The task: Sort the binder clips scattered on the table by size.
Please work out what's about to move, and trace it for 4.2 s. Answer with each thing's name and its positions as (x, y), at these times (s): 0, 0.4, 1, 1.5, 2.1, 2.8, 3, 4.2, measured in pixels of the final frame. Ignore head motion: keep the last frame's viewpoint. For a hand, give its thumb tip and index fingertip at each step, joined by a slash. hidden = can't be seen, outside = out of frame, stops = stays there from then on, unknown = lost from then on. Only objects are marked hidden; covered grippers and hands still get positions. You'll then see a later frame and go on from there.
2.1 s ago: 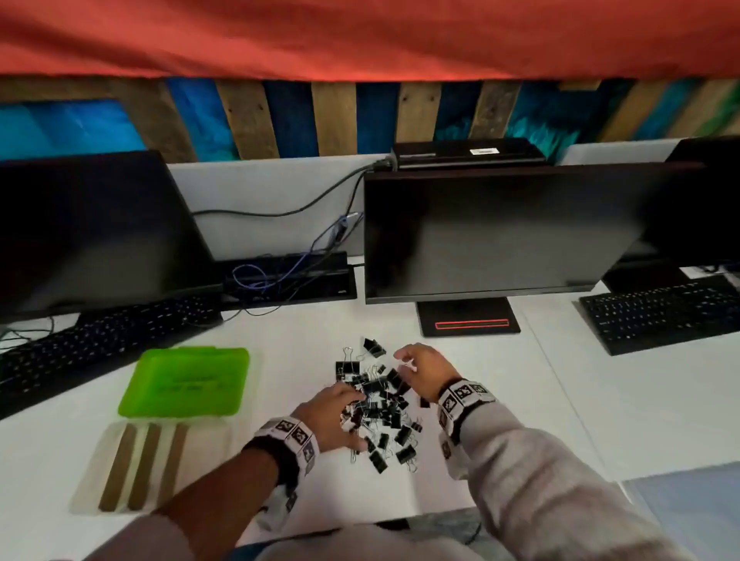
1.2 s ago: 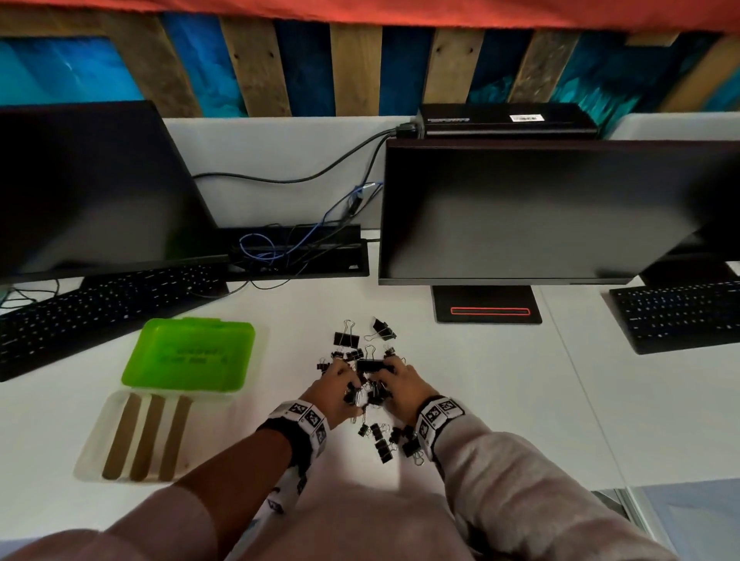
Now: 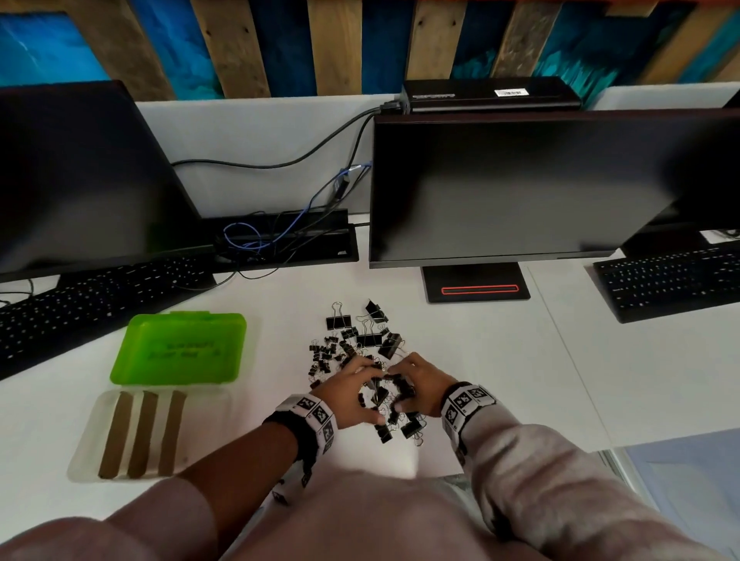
large black binder clip: (376, 312) (376, 312) (376, 312) (376, 312) (371, 306) (417, 317) (421, 322) (440, 340)
large black binder clip: (338, 322) (338, 322) (338, 322) (338, 322) (347, 303) (384, 296) (393, 300) hidden
left hand: (385, 416)/(385, 372) (355, 391)/(375, 370) (375, 396)/(386, 384) (369, 371)/(362, 365) (337, 319)/(337, 285) (364, 293)/(366, 286) (383, 300)/(379, 294) (393, 311)/(395, 310)
right hand: (395, 405)/(390, 370) (401, 392)/(389, 376) (409, 407)/(403, 385) (411, 352)/(401, 352) (373, 338)/(360, 326) (427, 320)/(430, 326) (434, 321)/(434, 329) (454, 321)/(453, 313)

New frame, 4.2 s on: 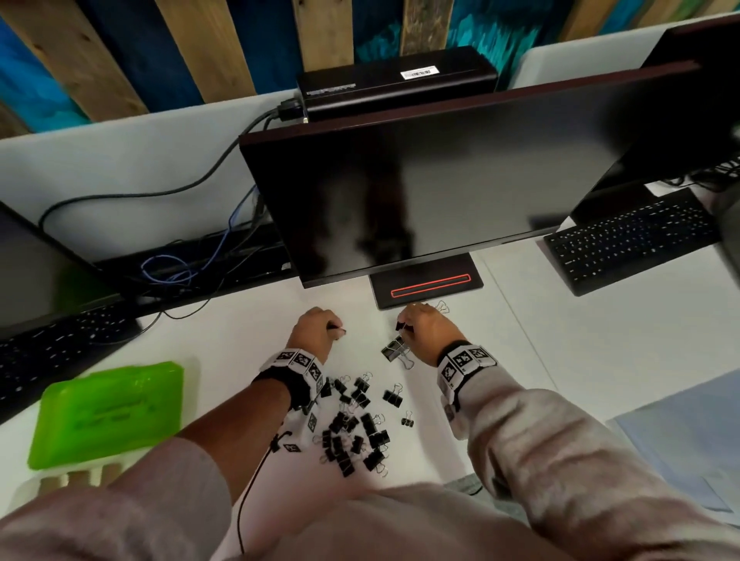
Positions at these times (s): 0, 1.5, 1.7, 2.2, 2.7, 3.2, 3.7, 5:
left hand: (339, 330)/(340, 327) (353, 441)/(353, 418) (340, 447)/(351, 427) (336, 463)/(340, 433) (318, 438)/(325, 424) (341, 463)/(342, 457) (330, 467)/(342, 462) (370, 406)/(378, 409)
right hand: (403, 330)/(401, 320) (371, 412)/(369, 399) (371, 477)/(358, 423) (371, 453)/(359, 437) (370, 449)/(364, 436) (359, 455)/(355, 436) (362, 445)/(355, 437) (414, 410)/(401, 410)

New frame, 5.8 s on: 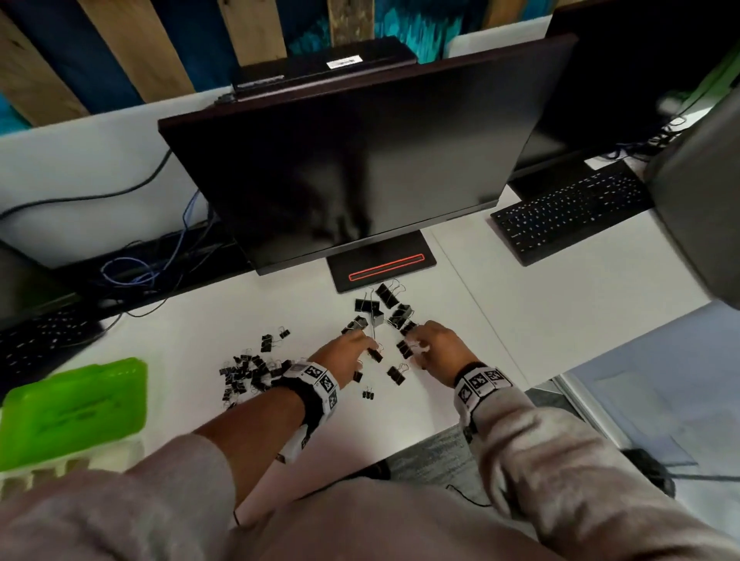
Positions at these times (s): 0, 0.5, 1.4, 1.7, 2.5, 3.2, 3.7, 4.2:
left hand: (347, 363)/(376, 348) (267, 365)/(288, 336) (251, 384)/(256, 362) (245, 372)/(244, 357) (258, 397)/(255, 357) (292, 406)/(293, 354) (296, 409)/(302, 352) (315, 403)/(328, 357)
right hand: (416, 359)/(408, 341) (347, 365)/(339, 357) (290, 355)/(303, 349) (283, 352)/(290, 350) (277, 362)/(276, 357) (374, 371)/(368, 368) (321, 380)/(310, 376) (377, 360)/(368, 358)

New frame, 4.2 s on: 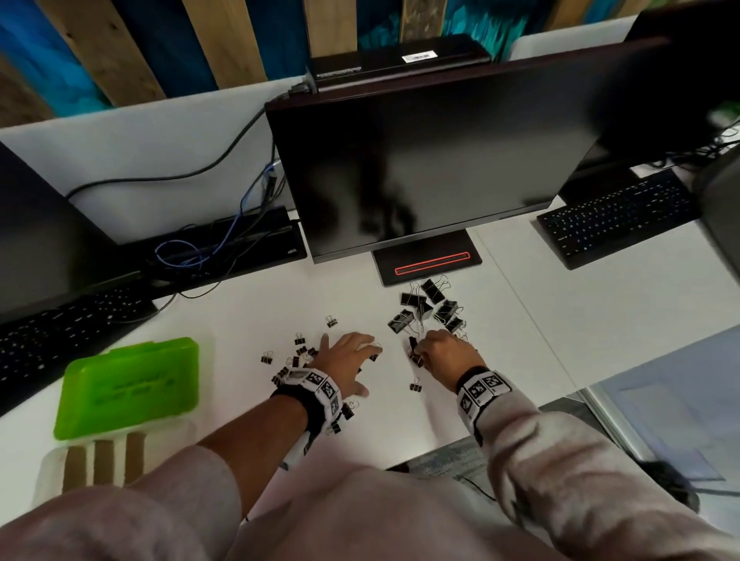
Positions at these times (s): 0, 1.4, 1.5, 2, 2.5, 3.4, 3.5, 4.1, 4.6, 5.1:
left hand: (365, 392)/(378, 348) (309, 395)/(308, 336) (302, 396)/(301, 343) (276, 392)/(275, 345) (288, 381)/(291, 374) (277, 347)/(279, 326) (281, 345)/(285, 324) (306, 325)/(339, 307) (306, 303)/(309, 288) (284, 338)/(293, 309)
right hand: (428, 354)/(418, 351) (376, 377)/(368, 345) (366, 369)/(362, 342) (331, 369)/(330, 376) (335, 344)/(334, 339) (326, 363)/(314, 356) (319, 362)/(312, 363) (361, 313)/(360, 316) (334, 314)/(331, 312) (316, 344)/(304, 340)

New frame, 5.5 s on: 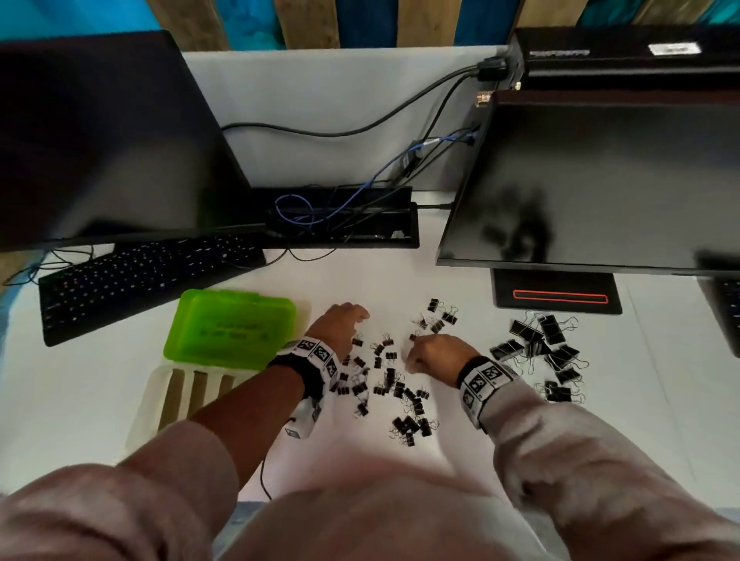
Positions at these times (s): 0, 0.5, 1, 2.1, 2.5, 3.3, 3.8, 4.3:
left hand: (338, 336)/(367, 316) (366, 356)/(373, 336) (380, 408)/(391, 388) (398, 418)/(403, 413) (398, 394)/(415, 380) (391, 399)/(398, 398) (397, 405)/(404, 407) (396, 450)/(401, 415)
right hand: (409, 365)/(410, 366) (446, 341)/(440, 347) (400, 369)/(409, 372) (439, 439)/(424, 420) (442, 432)/(430, 424) (438, 423)/(424, 407) (423, 419)/(410, 413) (424, 417)/(415, 408)

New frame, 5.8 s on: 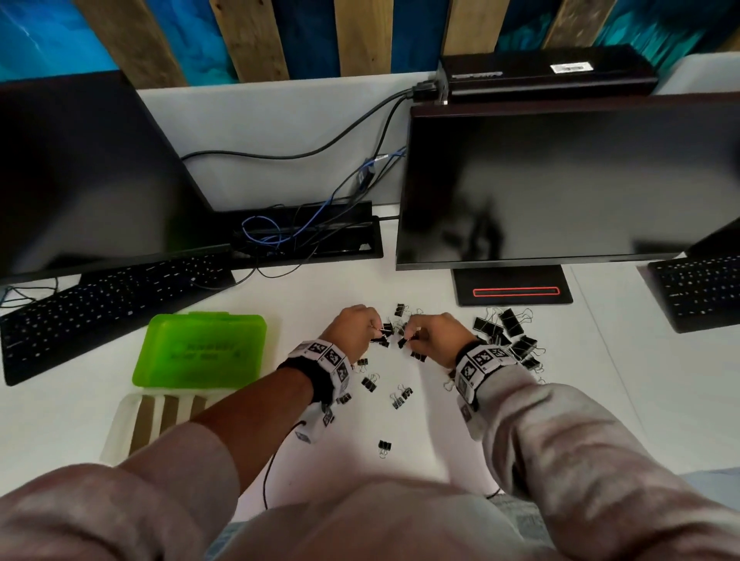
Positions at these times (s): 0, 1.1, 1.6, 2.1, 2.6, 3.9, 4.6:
left hand: (374, 329)/(378, 330) (316, 356)/(343, 349) (319, 378)/(340, 359) (334, 387)/(336, 392) (351, 359)/(350, 340) (359, 430)/(375, 372) (347, 439)/(343, 354)
right hand: (412, 345)/(409, 340) (399, 347)/(378, 335) (374, 381)/(378, 379) (370, 392)/(375, 392) (362, 360)/(351, 339) (402, 432)/(383, 377) (400, 414)/(382, 365)

